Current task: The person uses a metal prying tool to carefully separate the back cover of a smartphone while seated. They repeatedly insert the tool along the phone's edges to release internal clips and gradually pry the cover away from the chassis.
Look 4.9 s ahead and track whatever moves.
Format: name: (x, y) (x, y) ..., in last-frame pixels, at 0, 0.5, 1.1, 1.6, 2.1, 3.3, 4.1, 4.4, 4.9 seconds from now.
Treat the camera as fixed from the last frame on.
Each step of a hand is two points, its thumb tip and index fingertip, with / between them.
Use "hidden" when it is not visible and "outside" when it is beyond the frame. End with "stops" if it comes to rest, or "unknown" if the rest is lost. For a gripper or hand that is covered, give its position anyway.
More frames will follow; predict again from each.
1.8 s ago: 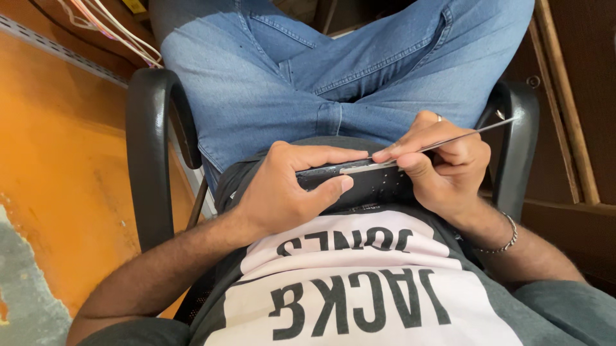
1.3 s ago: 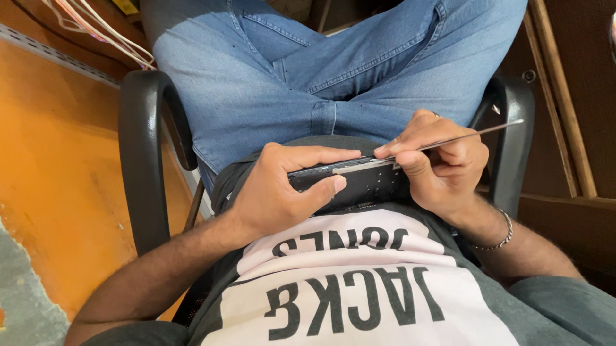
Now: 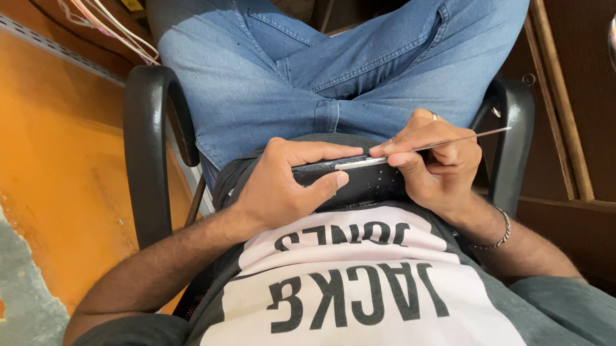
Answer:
black smartphone: (354, 181) (354, 180) (359, 182) (366, 196) (393, 184) (343, 178) (346, 184) (349, 183) (347, 175)
metal tweezers used as prying tool: (439, 143) (430, 146) (446, 146) (441, 174) (443, 148) (426, 148) (422, 154) (420, 158) (429, 144)
left hand: (338, 180)/(356, 155) (339, 179)/(356, 154) (341, 182)/(359, 149) (376, 154)/(369, 155) outside (327, 176)/(345, 151) (330, 183)/(349, 156) (333, 181)/(353, 154) (332, 172)/(350, 149)
right hand: (389, 154)/(390, 149) (381, 160)/(381, 150) (396, 159)/(395, 147) (388, 179)/(391, 165) (419, 157)/(418, 147) (381, 153)/(385, 147) (372, 163)/(377, 153) (367, 166)/(373, 154) (380, 154)/(382, 145)

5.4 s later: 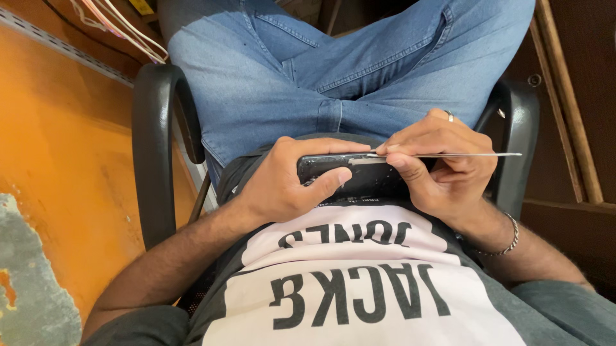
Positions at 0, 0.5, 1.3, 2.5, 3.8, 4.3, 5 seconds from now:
black smartphone: (361, 176) (363, 179) (363, 179) (362, 179) (378, 195) stops
metal tweezers used as prying tool: (445, 155) (431, 156) (432, 140) (439, 140) (421, 143) (422, 139) (426, 141)
left hand: (343, 176)/(362, 153) (345, 178)/(362, 153) (346, 179)/(363, 152) (347, 181)/(365, 154) (360, 171)/(356, 158) (367, 178)/(355, 166) (344, 168)/(340, 160)
right hand: (388, 155)/(399, 149) (374, 163)/(385, 153) (383, 160)/(383, 151) (395, 163)/(396, 159) (389, 157)/(382, 155) (395, 150)/(388, 148) (398, 155)/(390, 152)

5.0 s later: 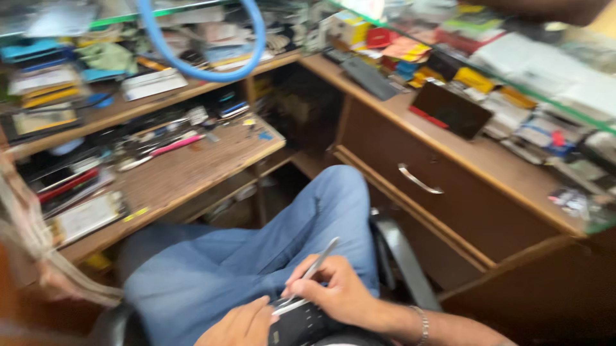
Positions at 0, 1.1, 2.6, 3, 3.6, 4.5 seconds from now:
black smartphone: (300, 322) (299, 316) (280, 314) (274, 318) (270, 316) (272, 314)

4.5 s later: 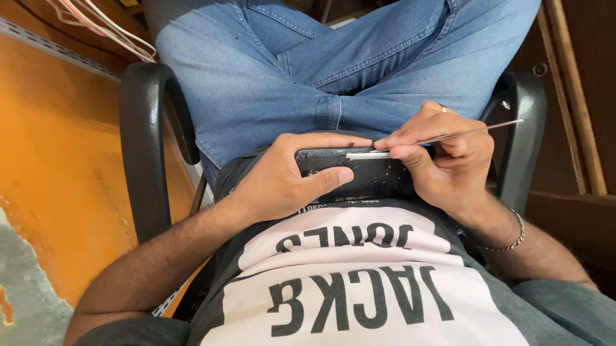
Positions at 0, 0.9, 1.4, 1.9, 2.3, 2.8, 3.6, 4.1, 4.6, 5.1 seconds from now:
black smartphone: (360, 175) (360, 178) (366, 182) (369, 179) (368, 177) (370, 180) (366, 182) (371, 180) (375, 179) (374, 174)
metal tweezers used as prying tool: (447, 136) (444, 142) (441, 144) (449, 145) (460, 145) (437, 164) (430, 165) (430, 148) (437, 142) (463, 132)
left hand: (349, 177)/(364, 147) (344, 164)/(366, 131) unknown
right hand: (390, 149)/(396, 143) (387, 158)/(391, 141) (389, 157)/(391, 147) (396, 156)/(401, 141) (400, 146)/(409, 132) (379, 162)/(391, 157) (368, 171)/(380, 162) (379, 164)/(387, 156) (391, 156)/(398, 149) (412, 141)/(420, 144)

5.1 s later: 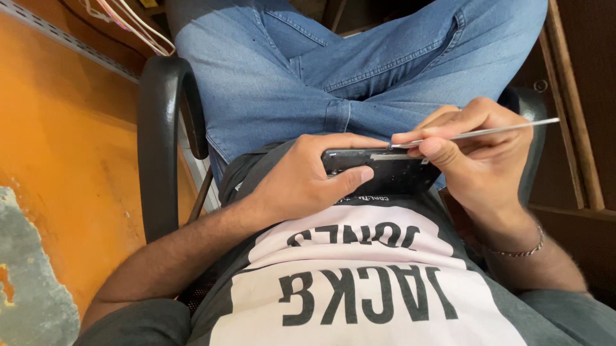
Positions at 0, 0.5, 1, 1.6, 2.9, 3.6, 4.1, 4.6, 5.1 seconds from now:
black smartphone: (383, 172) (378, 173) (377, 176) (378, 181) (382, 171) (353, 175) (350, 187) (351, 186) (347, 179)
metal tweezers used as prying tool: (474, 133) (449, 169) (436, 171) (432, 168) (462, 248) (374, 186) (353, 189) (358, 195) (362, 194)
left hand: (366, 173)/(382, 146) (364, 173)/(380, 148) (362, 177)/(379, 149) (367, 178)/(379, 152) (365, 175)/(382, 148) (365, 181)/(370, 164) (365, 195)/(360, 177) (363, 192)/(364, 179) (357, 185)/(354, 176)
right hand: (424, 140)/(431, 144) (390, 163)/(402, 159) (378, 164)/(392, 160) (371, 165)/(385, 159) (384, 200)/(405, 191) (358, 170)/(363, 156) (369, 181)/(360, 167) (371, 185)/(367, 170) (368, 180)/(371, 166)

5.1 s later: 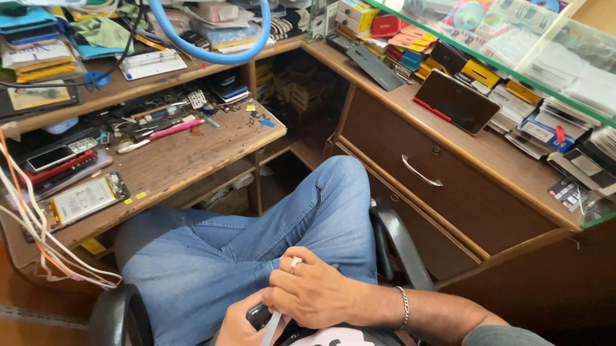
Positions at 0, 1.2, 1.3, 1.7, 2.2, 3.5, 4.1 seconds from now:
black smartphone: (269, 315) (267, 313) (269, 314) (267, 317) (264, 318) (273, 298) (273, 297)
metal tweezers used as prying tool: (273, 323) (275, 319) (270, 313) (275, 319) (266, 321) (256, 121) (319, 154)
left hand: (287, 317)/(282, 309) (284, 315)/(283, 303) (280, 317)/(281, 298) (281, 318)/(282, 303) (278, 320)/(276, 304) (260, 309)/(268, 284) (262, 309)/(269, 284)
right hand: (275, 309)/(271, 298) (282, 302)/(274, 297) (283, 305)/(274, 297) (281, 306)/(270, 299) (273, 311)/(270, 295) (252, 96)/(248, 114) (315, 150)/(306, 148)

